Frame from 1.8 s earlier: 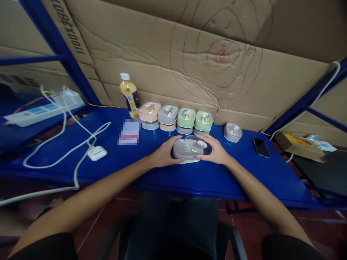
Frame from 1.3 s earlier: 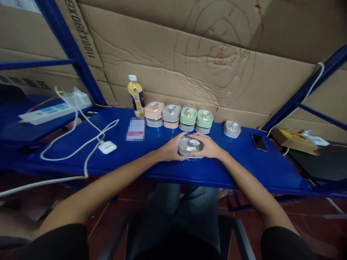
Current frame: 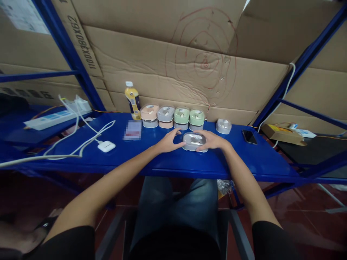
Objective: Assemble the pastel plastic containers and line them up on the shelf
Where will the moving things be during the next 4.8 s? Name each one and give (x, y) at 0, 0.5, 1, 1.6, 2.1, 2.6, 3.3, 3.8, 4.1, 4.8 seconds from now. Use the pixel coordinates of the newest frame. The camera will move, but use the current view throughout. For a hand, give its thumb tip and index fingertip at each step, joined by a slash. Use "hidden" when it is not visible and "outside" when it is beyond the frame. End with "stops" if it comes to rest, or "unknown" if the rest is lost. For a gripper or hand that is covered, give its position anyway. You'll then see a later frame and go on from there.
grey oval container: (194, 141) (210, 129) (211, 125) stops
green oval container: (197, 117) (197, 116) (198, 122) (199, 131) (184, 140) (182, 134) (186, 138) (186, 141) (187, 141) (230, 112)
clear plastic lid: hidden hidden hidden (198, 129) (186, 137) (202, 130) (191, 135) (187, 139) (188, 139) hidden
left hand: (186, 145)/(183, 129) (205, 118)/(199, 112) unknown
right hand: (196, 151)/(193, 133) (205, 133)/(216, 127) (211, 130)/(211, 130) (207, 125)/(206, 123) (181, 144)/(184, 130) (197, 132)/(200, 128) (187, 142)/(188, 127) (183, 149)/(182, 132) (188, 154)/(183, 133) (224, 117)/(238, 110)

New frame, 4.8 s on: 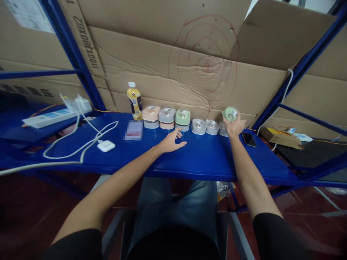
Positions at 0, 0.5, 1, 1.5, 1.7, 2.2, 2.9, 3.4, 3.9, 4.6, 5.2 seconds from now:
green oval container: (230, 115) (226, 121) stops
grey oval container: (198, 126) (198, 126) (197, 128) (192, 139) (188, 141) (188, 138) (183, 135) (188, 139) (187, 142) (198, 131) (197, 125)
clear plastic lid: hidden hidden hidden (192, 136) (188, 139) (205, 132) (204, 128) (191, 136) (189, 139) hidden hidden
left hand: (186, 143)/(184, 130) (187, 144)/(185, 133) (187, 144)/(185, 134) (188, 149)/(184, 128) (187, 152)/(186, 128) (186, 145)/(186, 141) (183, 142)/(181, 131) (188, 152)/(185, 128) (187, 152)/(185, 128) (190, 124)/(189, 116) (189, 123)/(190, 115)
right hand: (224, 120)/(238, 113) (220, 121)/(235, 116) (190, 135)/(196, 127) (189, 144)/(190, 129) (186, 151)/(184, 132) (200, 138)/(203, 128) (199, 136)/(203, 122) (187, 148)/(184, 129) (185, 151)/(182, 134) (191, 137)/(203, 129) (204, 130)/(203, 129)

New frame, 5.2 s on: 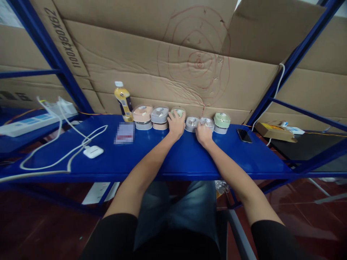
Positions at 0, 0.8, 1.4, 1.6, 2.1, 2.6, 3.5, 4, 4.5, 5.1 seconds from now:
green oval container: (177, 116) (182, 140) (182, 140) (182, 138) (173, 133) (182, 137) (183, 138) (191, 125) (206, 117) (207, 117)
clear plastic lid: hidden (184, 136) (191, 131) (199, 128) (199, 134) (195, 129) (185, 136) (192, 123) hidden hidden
left hand: (184, 123)/(184, 113) (180, 149)/(186, 135) (180, 148)/(180, 129) (179, 145)/(180, 140) (173, 137)/(170, 136) (183, 146)/(179, 128) (185, 149)/(179, 124) (180, 139)/(175, 123) (179, 138)/(178, 131) (126, 125)/(129, 113)
right hand: (199, 129)/(199, 127) (182, 146)/(181, 130) (185, 139)/(186, 128) (193, 132)/(196, 126) (197, 139)/(200, 130) (189, 136)/(190, 122) (181, 147)/(179, 131) (191, 134)/(195, 118) (202, 118)/(211, 113) (200, 118)/(206, 113)

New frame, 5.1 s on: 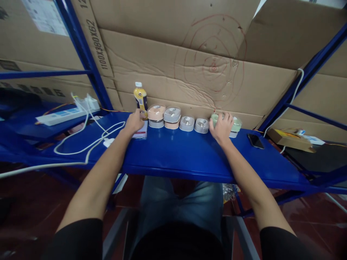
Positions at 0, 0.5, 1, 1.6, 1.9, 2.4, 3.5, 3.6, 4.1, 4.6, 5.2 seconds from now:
grey oval container: (202, 126) (202, 126) (202, 126) (200, 131) (203, 137) (196, 139) (191, 134) (194, 136) (196, 138) (199, 138) (202, 128)
clear plastic lid: hidden hidden hidden hidden hidden (196, 136) (207, 128) (204, 130) (197, 135) (200, 135) hidden
right hand: (211, 120)/(217, 115) (215, 119)/(219, 117) (207, 123)/(211, 118) (196, 131)/(202, 128) (196, 135)/(201, 129) (192, 145)/(191, 131) (203, 132)/(205, 122) (199, 136)/(201, 123) (192, 144)/(191, 131) (201, 149)/(200, 131) (203, 135)/(204, 133)

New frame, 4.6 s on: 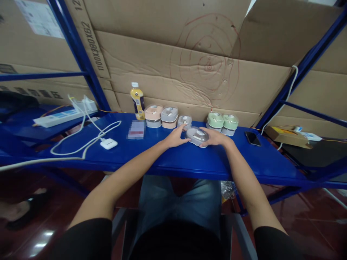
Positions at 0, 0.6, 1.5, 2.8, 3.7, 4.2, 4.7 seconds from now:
grey oval container: (197, 136) (199, 126) (202, 125) stops
grey oval container: (184, 122) (185, 126) (192, 137) (191, 137) (191, 139) (191, 116) (202, 118)
left hand: (191, 140)/(188, 125) (189, 132)/(187, 125) (190, 148)/(190, 127) (191, 148)/(189, 125) (189, 150)/(190, 129) (194, 122)/(181, 112) (208, 118)/(197, 113)
right hand: (199, 147)/(198, 129) (200, 133)/(202, 131) (190, 141)/(191, 128) (189, 144)/(188, 129) (188, 146)/(188, 130) (229, 111)/(220, 114) unknown

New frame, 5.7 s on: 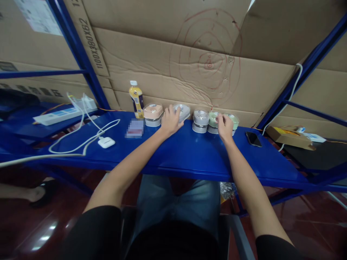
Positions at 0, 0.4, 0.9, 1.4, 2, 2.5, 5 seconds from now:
grey oval container: (181, 113) (187, 138) (187, 138) (176, 130) (188, 139) (188, 140) (185, 123)
clear plastic lid: hidden (189, 136) (199, 127) (207, 134) (194, 135) (189, 138) (185, 120)
left hand: (184, 124)/(180, 109) (186, 148)/(191, 128) (186, 147)/(188, 136) (177, 134)/(175, 132) (187, 149)/(185, 127) (189, 152)/(186, 127) (177, 136)/(175, 127)
right hand: (218, 113)/(214, 119) (186, 149)/(186, 126) (194, 130)/(196, 122) (204, 141)/(207, 132) (190, 143)/(189, 129) (185, 148)/(182, 132) unknown

